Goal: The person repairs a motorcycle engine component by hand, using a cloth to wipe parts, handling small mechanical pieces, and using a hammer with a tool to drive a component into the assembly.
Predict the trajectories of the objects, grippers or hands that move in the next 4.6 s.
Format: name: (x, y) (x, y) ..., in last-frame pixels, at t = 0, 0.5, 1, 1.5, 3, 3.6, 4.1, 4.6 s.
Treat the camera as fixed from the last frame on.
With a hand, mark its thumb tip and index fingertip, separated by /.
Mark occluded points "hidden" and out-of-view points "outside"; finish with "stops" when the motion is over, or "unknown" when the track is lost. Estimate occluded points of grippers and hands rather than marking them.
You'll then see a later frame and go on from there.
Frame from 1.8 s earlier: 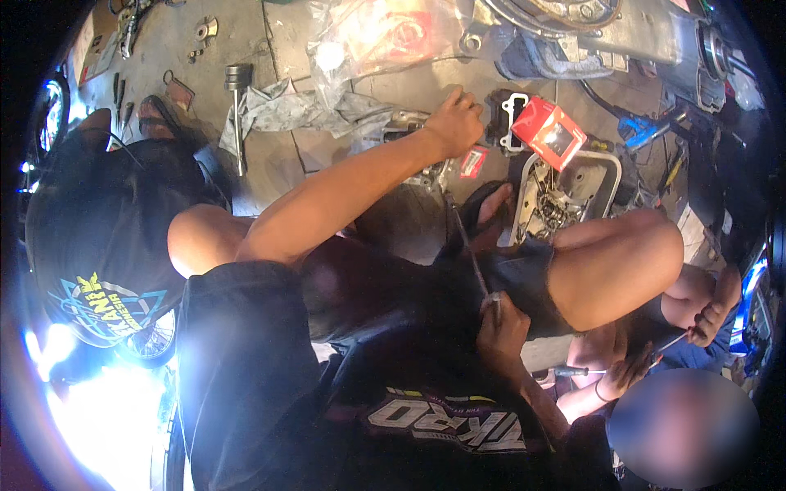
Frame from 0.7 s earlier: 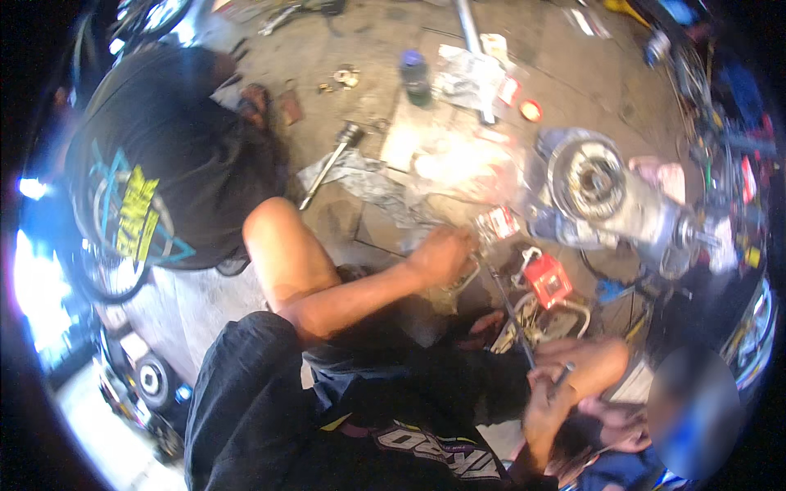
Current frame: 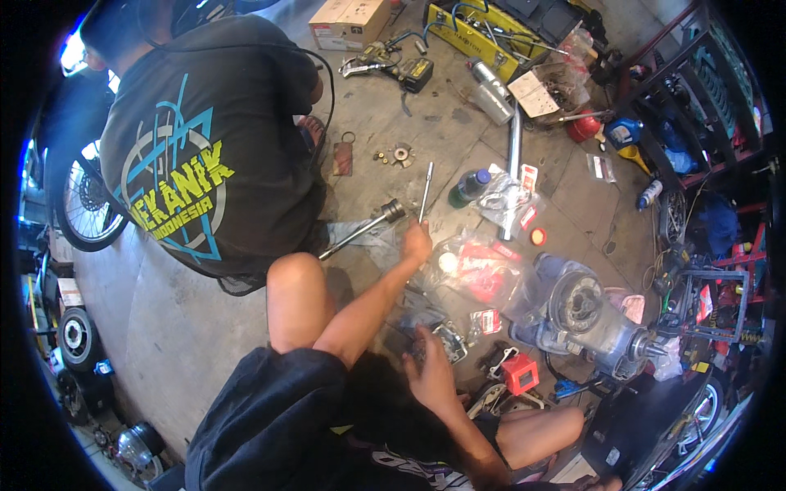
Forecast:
T-handle socket wrench: (421, 227) (421, 221) (468, 305) (535, 359) (486, 406) (505, 411) (497, 396) (489, 381)
left hand: (424, 222)/(418, 221) (420, 227)/(416, 211) (476, 302)/(473, 297) (523, 369)/(528, 364) (440, 371)/(461, 364) (471, 392)/(474, 379) (466, 381)/(468, 368) (452, 362)/(454, 352)
right hand: (410, 357)/(425, 328) (414, 369)/(426, 348) (506, 353)/(512, 342) (554, 428)/(572, 415) (521, 442)/(531, 437) (532, 432)/(533, 429) (528, 414)/(530, 409) (522, 413)/(531, 407)

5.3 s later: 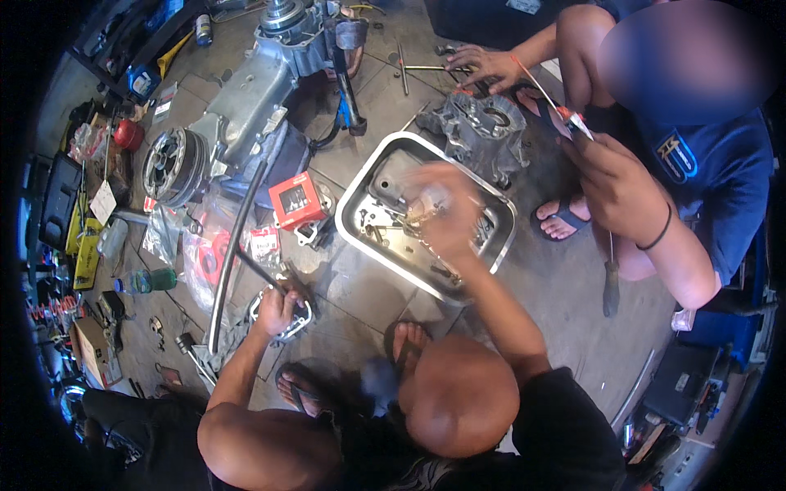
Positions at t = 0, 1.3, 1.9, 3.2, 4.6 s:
T-handle socket wrench: (255, 269) (260, 306) (280, 263) (354, 253) (352, 302)
claw hammer with yellow handle: (543, 113) (547, 122) (551, 149) (393, 330) (376, 318)
metal cylinder head: (282, 309) (282, 309) (282, 309) (282, 309) (248, 342)
left hand: (297, 290)/(302, 292) (304, 307)/(299, 301) (306, 291)/(305, 292) (339, 287)/(344, 286) (270, 364)/(244, 340)
right hand: (425, 197)/(423, 180) (547, 133)/(552, 141) (564, 225)/(561, 237) (430, 332)/(433, 314) (379, 303)/(383, 295)

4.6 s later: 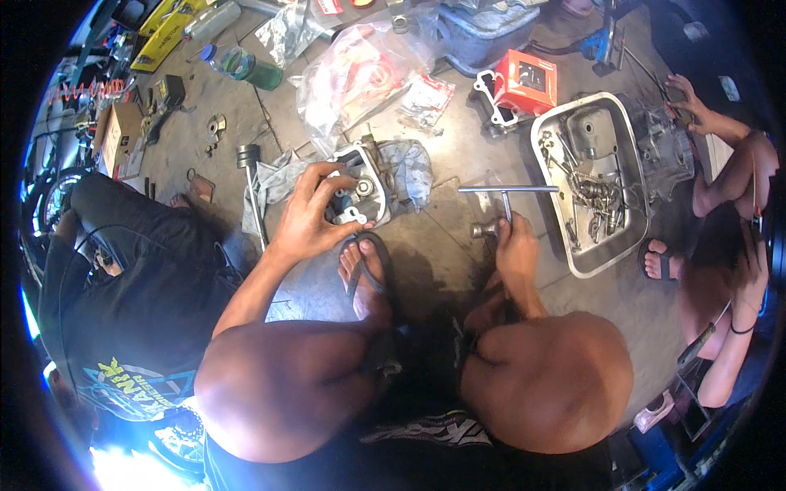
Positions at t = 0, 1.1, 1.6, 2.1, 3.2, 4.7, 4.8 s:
metal cylinder head: (356, 187) (342, 179) (334, 181) (334, 176) (392, 170) (404, 169) (404, 170)
grey-blue cloth rag: (295, 178) (295, 178) (389, 188) (408, 175) (309, 180) stops
left hand: (363, 226)/(352, 182) (354, 214)/(332, 171) (345, 213)/(321, 174) (346, 210)/(322, 167) (389, 212)/(390, 160) (405, 204)/(397, 155) (405, 203)/(397, 154)
right hand: (504, 222)/(508, 216) (405, 210)/(398, 185) (415, 210)/(412, 185) (443, 181)/(449, 154) (437, 178)/(430, 161) (435, 158)/(427, 152) (434, 158)/(427, 152)

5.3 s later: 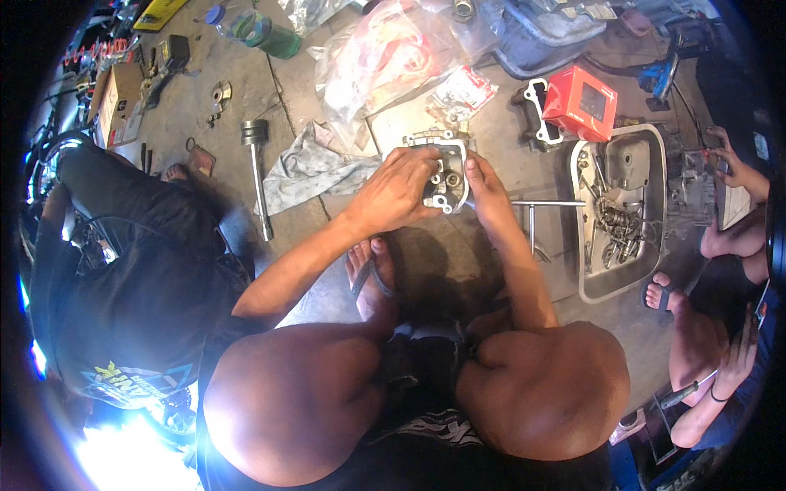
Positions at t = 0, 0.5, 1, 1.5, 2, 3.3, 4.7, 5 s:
T-handle socket wrench: (533, 226) (533, 226) (530, 225) (582, 262) (573, 197) (528, 275) (513, 216) (474, 287)
left hand: (435, 213)/(435, 167) (454, 208)/(459, 151) (447, 157)/(445, 149) (447, 158)/(456, 145) (453, 167)/(478, 151) (467, 210)/(473, 195) (467, 199)/(462, 189) (462, 202)/(470, 205)
right hand: (468, 159)/(464, 154) (471, 159)/(473, 151) (532, 211)/(553, 201) (596, 232)/(589, 228) (597, 222)/(598, 190) (466, 298)/(473, 274) unknown

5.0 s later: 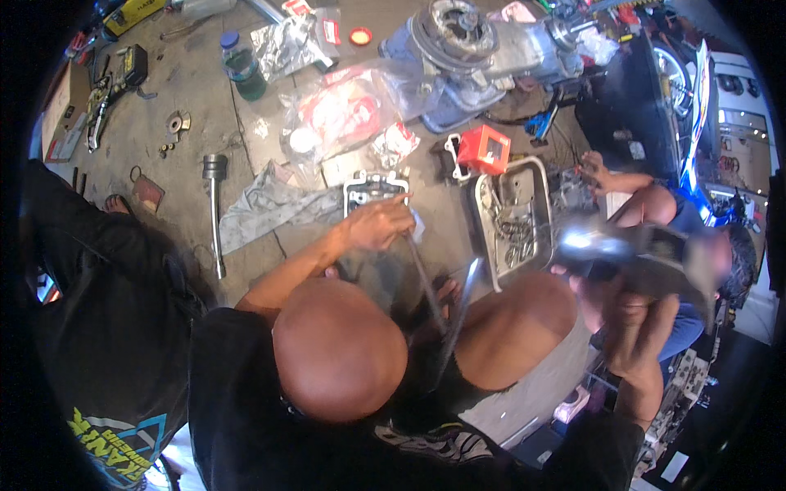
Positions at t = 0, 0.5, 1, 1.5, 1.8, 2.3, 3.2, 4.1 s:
T-handle socket wrench: (426, 285) (344, 140) (428, 178) (480, 215) (482, 219) (481, 220) (463, 219) (367, 148)
claw hammer with yellow handle: (639, 270) (611, 178) (599, 179) (567, 179) (565, 181) (572, 189) (711, 248) (596, 199)
left hand: (401, 228)/(408, 229) (399, 196)/(401, 195) (407, 210)/(406, 206) (417, 226)/(423, 196) (427, 220)/(423, 203) (412, 222)/(413, 211) (405, 220)/(407, 210) (411, 198)/(409, 201)
right hand: (629, 290)/(640, 231) (591, 180)/(581, 166) (526, 182)/(537, 126) (525, 200)/(536, 174) (525, 201)/(536, 179) (525, 220)/(538, 188) (604, 257)/(634, 212) (545, 213)/(554, 173)

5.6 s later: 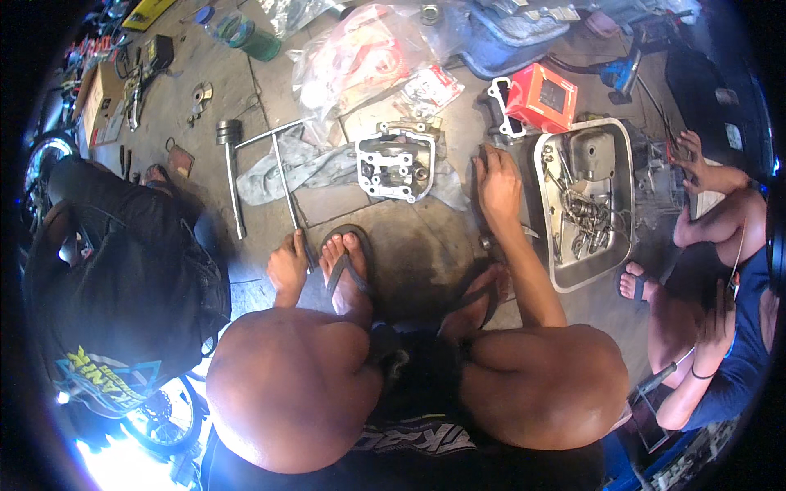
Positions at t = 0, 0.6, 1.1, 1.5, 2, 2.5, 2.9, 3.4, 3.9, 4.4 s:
tiny metal valve part: hidden (484, 145) (465, 175) (448, 179) (431, 191) (429, 211) (432, 203) (425, 177) (426, 172) (424, 178)
left hand: (300, 233)/(292, 241) (421, 202)/(424, 167) (417, 186)/(425, 167) (420, 184)/(421, 165) (421, 200)/(421, 184) (417, 220)/(421, 212) (421, 215)/(425, 202) (421, 200)/(420, 167) stops
right hand: (479, 157)/(486, 146) (478, 148)/(484, 144) (462, 180)/(470, 180) (447, 185)/(452, 176) (435, 194)/(437, 183) (432, 215)/(441, 201) (436, 209)/(448, 197) (431, 181)/(444, 167) (431, 183)/(434, 172) (429, 187)/(430, 179)

